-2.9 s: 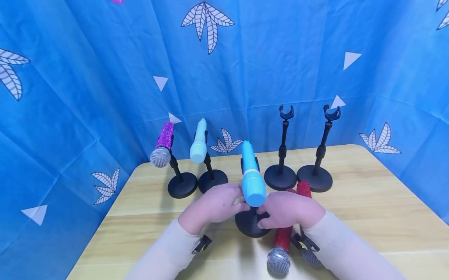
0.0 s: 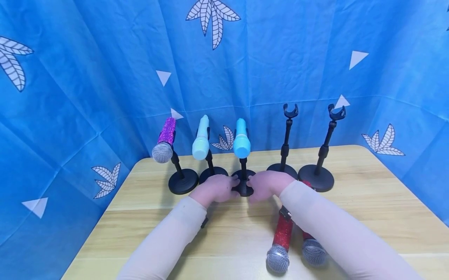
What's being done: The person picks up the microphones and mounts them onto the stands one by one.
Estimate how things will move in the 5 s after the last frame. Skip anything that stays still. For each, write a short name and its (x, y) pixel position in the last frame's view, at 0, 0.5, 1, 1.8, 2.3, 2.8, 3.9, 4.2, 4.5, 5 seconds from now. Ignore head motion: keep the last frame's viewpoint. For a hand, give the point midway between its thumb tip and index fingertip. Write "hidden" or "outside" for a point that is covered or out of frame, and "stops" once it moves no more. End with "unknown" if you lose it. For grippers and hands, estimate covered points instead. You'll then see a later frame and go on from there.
red glitter microphone: (283, 235) (283, 235) (283, 235) (283, 235) (291, 232) (291, 204) (314, 153) (318, 150) (323, 147) (325, 136)
black microphone stand: (285, 149) (285, 149) (285, 149) (285, 149) (285, 149) (285, 149) (284, 151) (284, 156) (284, 163) (286, 177)
left hand: (237, 189) (238, 188) (237, 188) (244, 183) (256, 182) (268, 165) (284, 144) (287, 148) (284, 158) (288, 177)
right hand: (246, 194) (246, 192) (254, 192) (286, 226) (289, 226) (287, 200) (306, 158) (309, 157) (312, 152) (309, 143)

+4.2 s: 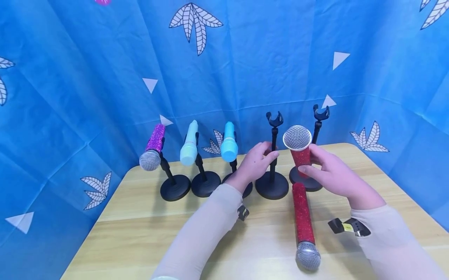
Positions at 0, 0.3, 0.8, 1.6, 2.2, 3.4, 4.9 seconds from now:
red glitter microphone: (300, 152) (304, 148) (306, 137) (301, 125) (294, 125) (281, 126) (275, 152)
black microphone stand: (273, 157) (272, 165) (274, 179) (273, 184) (273, 184) (272, 185) (270, 188)
left hand: (275, 150) (272, 160) (276, 178) (273, 186) stops
right hand: (295, 158) (298, 153) (294, 144) (282, 125) (275, 126) (264, 138) (257, 144)

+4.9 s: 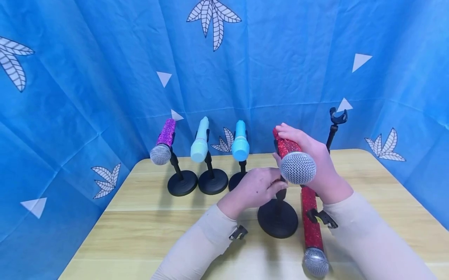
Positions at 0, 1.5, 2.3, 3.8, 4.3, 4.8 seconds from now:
red glitter microphone: (291, 153) (290, 157) (290, 157) (285, 164) stops
black microphone stand: (281, 191) (280, 202) (282, 202) (278, 206) (276, 208) (276, 211)
right hand: (273, 144) (295, 156) (284, 219) (278, 222) stops

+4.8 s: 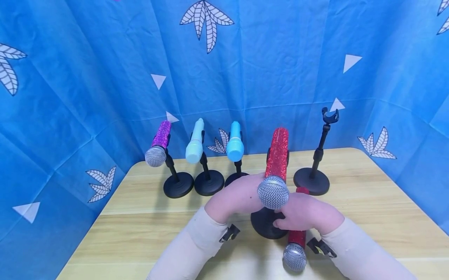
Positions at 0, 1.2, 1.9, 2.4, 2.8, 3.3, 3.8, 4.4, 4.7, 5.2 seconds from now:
red glitter microphone: (276, 166) (280, 168) (279, 171) (277, 174) (277, 175) (278, 176) (274, 176) (281, 176) (278, 176) (273, 176)
black microphone stand: (271, 210) (271, 203) (269, 203) (267, 206) (266, 207) (268, 204) (268, 220) (271, 203) (267, 204) (268, 220)
left hand: (276, 192) (275, 185) (274, 182) (272, 183) (273, 185) (273, 188) stops

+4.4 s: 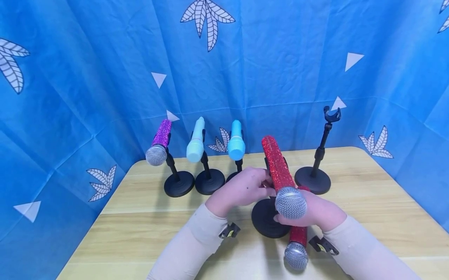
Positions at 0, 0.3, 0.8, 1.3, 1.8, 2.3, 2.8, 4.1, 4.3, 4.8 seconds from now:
red glitter microphone: (282, 175) (279, 175) (275, 175) (276, 175) (281, 175) (279, 176) (279, 176) (279, 176) (279, 176) (281, 164)
black microphone stand: (272, 202) (269, 203) (269, 219) (270, 219) (270, 204) (268, 205) (268, 206) (271, 218) (272, 219) (274, 200)
left hand: (275, 191) (274, 189) (276, 190) (274, 186) (275, 184) (275, 189) (276, 190) (259, 224) (259, 233) (262, 225)
right hand: (276, 211) (275, 214) (281, 220) (279, 219) (275, 214) (275, 214) (275, 214) (276, 225) (276, 227) (277, 222)

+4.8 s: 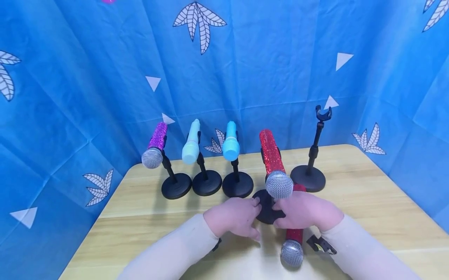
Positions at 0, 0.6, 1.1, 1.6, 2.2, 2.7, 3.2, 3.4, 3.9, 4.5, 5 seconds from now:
red glitter microphone: (274, 163) (276, 146) (275, 138) stops
black microphone stand: (269, 198) (271, 175) (270, 168) stops
red glitter microphone: (295, 233) (295, 233) (295, 233) (295, 233) (295, 233) (296, 223) (321, 209) (338, 188) (352, 152) (361, 133) (362, 124)
black microphone stand: (314, 151) (314, 151) (314, 151) (314, 151) (314, 151) (314, 151) (314, 151) (314, 151) (314, 150) (315, 157) (321, 172)
left hand: (258, 224) (262, 207) (263, 194) (263, 192) (261, 191) (270, 186) (292, 182) (303, 172) (318, 147) (319, 155) (325, 174)
right hand: (272, 220) (273, 202) (271, 192) (272, 191) (275, 192) (293, 217) (315, 208) (332, 190) (339, 159) (344, 139) (343, 130)

